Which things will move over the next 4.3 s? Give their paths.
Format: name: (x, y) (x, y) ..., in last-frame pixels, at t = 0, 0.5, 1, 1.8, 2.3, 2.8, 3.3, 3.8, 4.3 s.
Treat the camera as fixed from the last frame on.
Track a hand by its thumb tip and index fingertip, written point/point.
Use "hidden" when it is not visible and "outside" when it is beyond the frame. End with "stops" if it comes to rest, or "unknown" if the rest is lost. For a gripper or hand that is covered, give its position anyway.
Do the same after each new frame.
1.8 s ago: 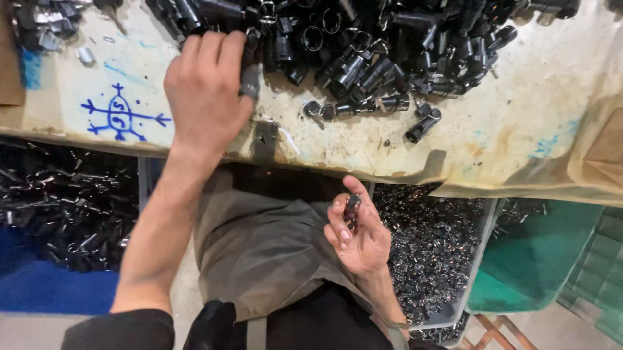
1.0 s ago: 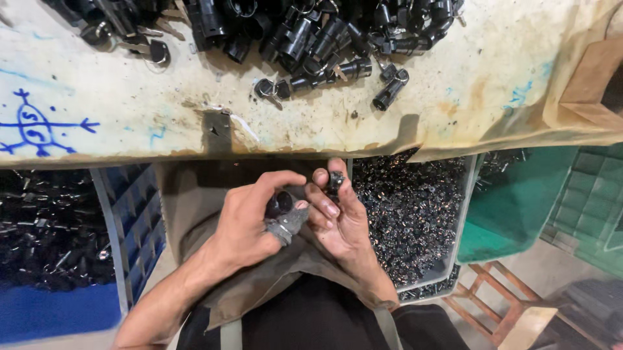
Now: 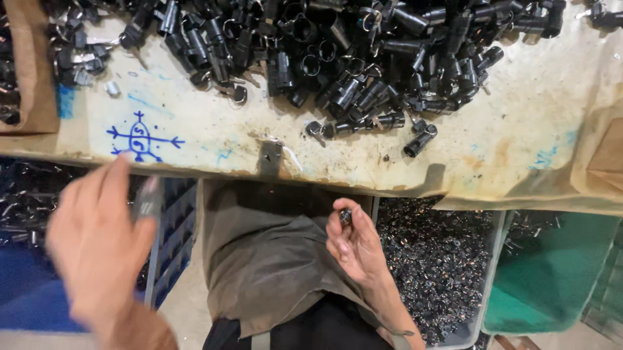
small black switch inserts: (346, 216) (370, 221) (342, 245) hidden hidden hidden hidden hidden hidden
black lock housing with keys: hidden (199, 112) (324, 243) hidden hidden hidden hidden hidden hidden
black lock housing with keys: hidden hidden (200, 87) (200, 87) hidden hidden hidden hidden (333, 272)
handful of small black switch inserts: hidden hidden hidden hidden hidden (447, 263) (436, 252) (426, 260) (344, 274)
left hand: (146, 193)/(123, 162) (242, 105)/(209, 93) (332, 262)/(345, 202) (149, 215)/(114, 176) (257, 176)/(251, 141) (260, 220)/(262, 189) (381, 333)/(401, 312) outside/(445, 348) (325, 298)/(362, 225)
right hand: (359, 206)/(336, 199) (381, 221)/(373, 204) (348, 258)/(357, 242) (422, 223)/(442, 222) (396, 216)/(421, 213) (472, 238)/(468, 226) (463, 239)/(462, 223) (452, 258)/(451, 248) (345, 275)/(355, 270)

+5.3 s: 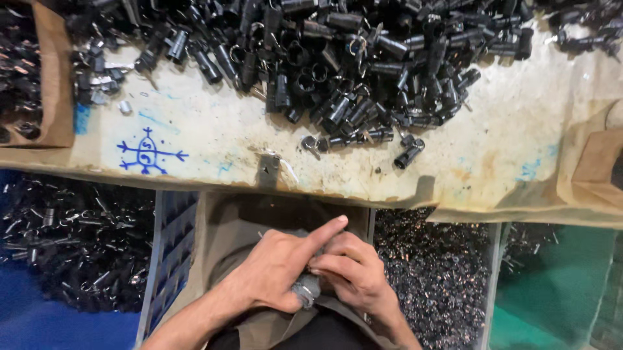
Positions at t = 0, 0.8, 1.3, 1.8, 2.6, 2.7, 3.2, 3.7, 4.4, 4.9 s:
handful of small black switch inserts: hidden (346, 243) (341, 254) (338, 256) (320, 265) (323, 267) hidden hidden (345, 245) (352, 253)
black lock housing with keys: hidden hidden (278, 110) (312, 263) (313, 266) (316, 267) (321, 265) hidden hidden hidden
black lock housing with keys: hidden hidden hidden (281, 116) (281, 116) (281, 116) (281, 116) (281, 116) (277, 176) (274, 222)
left hand: (305, 291)/(339, 214) (220, 155)/(235, 123) (273, 145)/(291, 114) (323, 266)/(321, 245) (323, 278)/(339, 219) (326, 278)/(341, 219) (324, 285)/(347, 222) (307, 298)/(351, 227) (276, 125)/(280, 107) (298, 232)/(292, 218)
right hand: (312, 270)/(317, 262) (356, 222)/(337, 214) (355, 234)/(340, 227) (346, 242)/(339, 234) (322, 272)/(328, 262) (323, 271)/(331, 262) (324, 269)/(335, 261) (325, 281)/(325, 275) (360, 232)/(341, 225) (361, 245)/(353, 236)

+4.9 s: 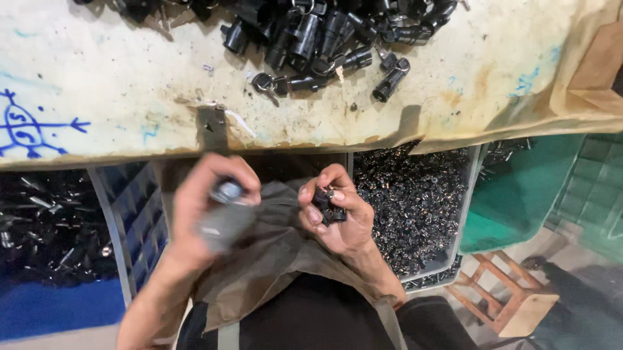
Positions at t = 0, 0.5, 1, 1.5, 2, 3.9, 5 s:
handful of small black switch inserts: (328, 204) (323, 199) (321, 196) (319, 192) (342, 203) (339, 192) (315, 217)
black lock housing with keys: (227, 190) (288, 205) hidden hidden hidden hidden hidden
left hand: (261, 196)/(251, 179) (309, 214)/(303, 192) (285, 248)/(318, 174) (133, 167)/(91, 145) (211, 57)/(195, 33) outside (295, 236)/(304, 176)
right hand: (337, 194)/(328, 184) (330, 207)/(329, 196) (297, 228)/(298, 220) (333, 171)/(312, 162) (360, 195)/(345, 174) (355, 170)/(337, 168) (319, 223)/(324, 210)

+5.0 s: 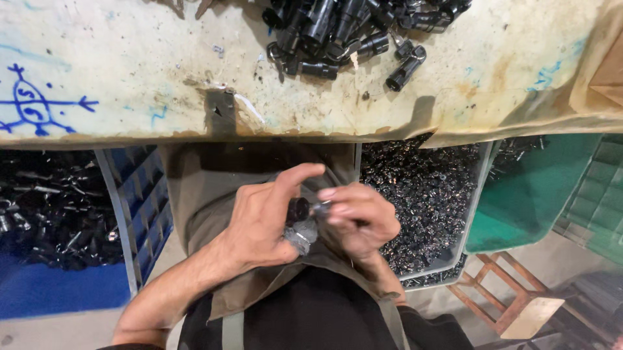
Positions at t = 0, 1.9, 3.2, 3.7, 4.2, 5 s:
handful of small black switch inserts: (322, 208) (367, 177) hidden (320, 192) (340, 196) (337, 211)
left hand: (301, 226)/(313, 165) outside (296, 244)/(330, 163) (101, 174)/(46, 130) unknown
right hand: (327, 214)/(333, 201) (389, 174)/(365, 157) (308, 231)/(312, 218) (331, 171)/(311, 158) (361, 191)/(342, 184) (337, 215)/(344, 204)

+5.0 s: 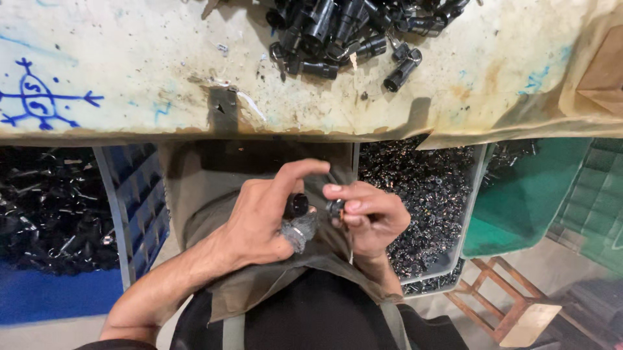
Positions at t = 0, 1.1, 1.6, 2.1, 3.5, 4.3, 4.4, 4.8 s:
handful of small black switch inserts: (336, 209) (323, 172) (338, 167) hidden (341, 168) (366, 172) (363, 173) (328, 185)
black lock housing with keys: hidden hidden (157, 66) (302, 207) hidden hidden hidden hidden
black lock housing with keys: hidden hidden hidden hidden hidden (276, 33) (270, 36) (294, 179)
left hand: (309, 221)/(320, 169) outside (196, 87)/(174, 46) (300, 230)/(324, 151) (248, 187)/(251, 169) (264, 41)/outside (269, 47)/(283, 9) (308, 189)/(308, 138)
right hand: (336, 213)/(343, 202) (344, 164)/(318, 157) (353, 175)/(344, 149) (307, 211)/(315, 203) (360, 173)/(344, 153) (380, 176)/(374, 166) (380, 174)/(374, 167) (338, 194)/(350, 185)

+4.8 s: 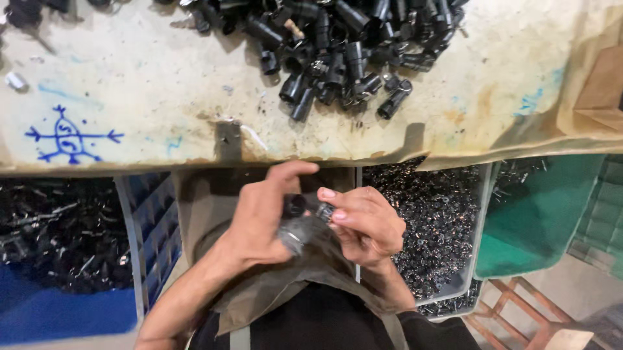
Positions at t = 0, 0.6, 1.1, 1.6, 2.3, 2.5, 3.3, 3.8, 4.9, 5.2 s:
black lock housing with keys: hidden outside (92, 133) (137, 134) (319, 230) (303, 212) (92, 153) outside hidden hidden
handful of small black switch inserts: hidden hidden hidden (425, 225) (346, 217) (337, 217) (323, 203) (333, 201) stops
black lock housing with keys: hidden hidden hidden hidden hidden hidden hidden hidden outside (36, 140)
left hand: (307, 214)/(307, 167) outside (11, 87)/(43, 76) (155, 131)/(163, 116) (339, 230)/(331, 210) (323, 217)/(316, 201) (312, 231)/(322, 211) outside (10, 116)/outside (77, 129)/(31, 100)
right hand: (335, 219)/(346, 210) (417, 183)/(432, 173) (385, 209)/(411, 213) (441, 209)/(440, 197) (363, 203)/(348, 197) (349, 204)/(335, 198) (331, 191)/(327, 182) (342, 180)/(328, 175) (343, 180)/(320, 172) (340, 189)/(327, 169)

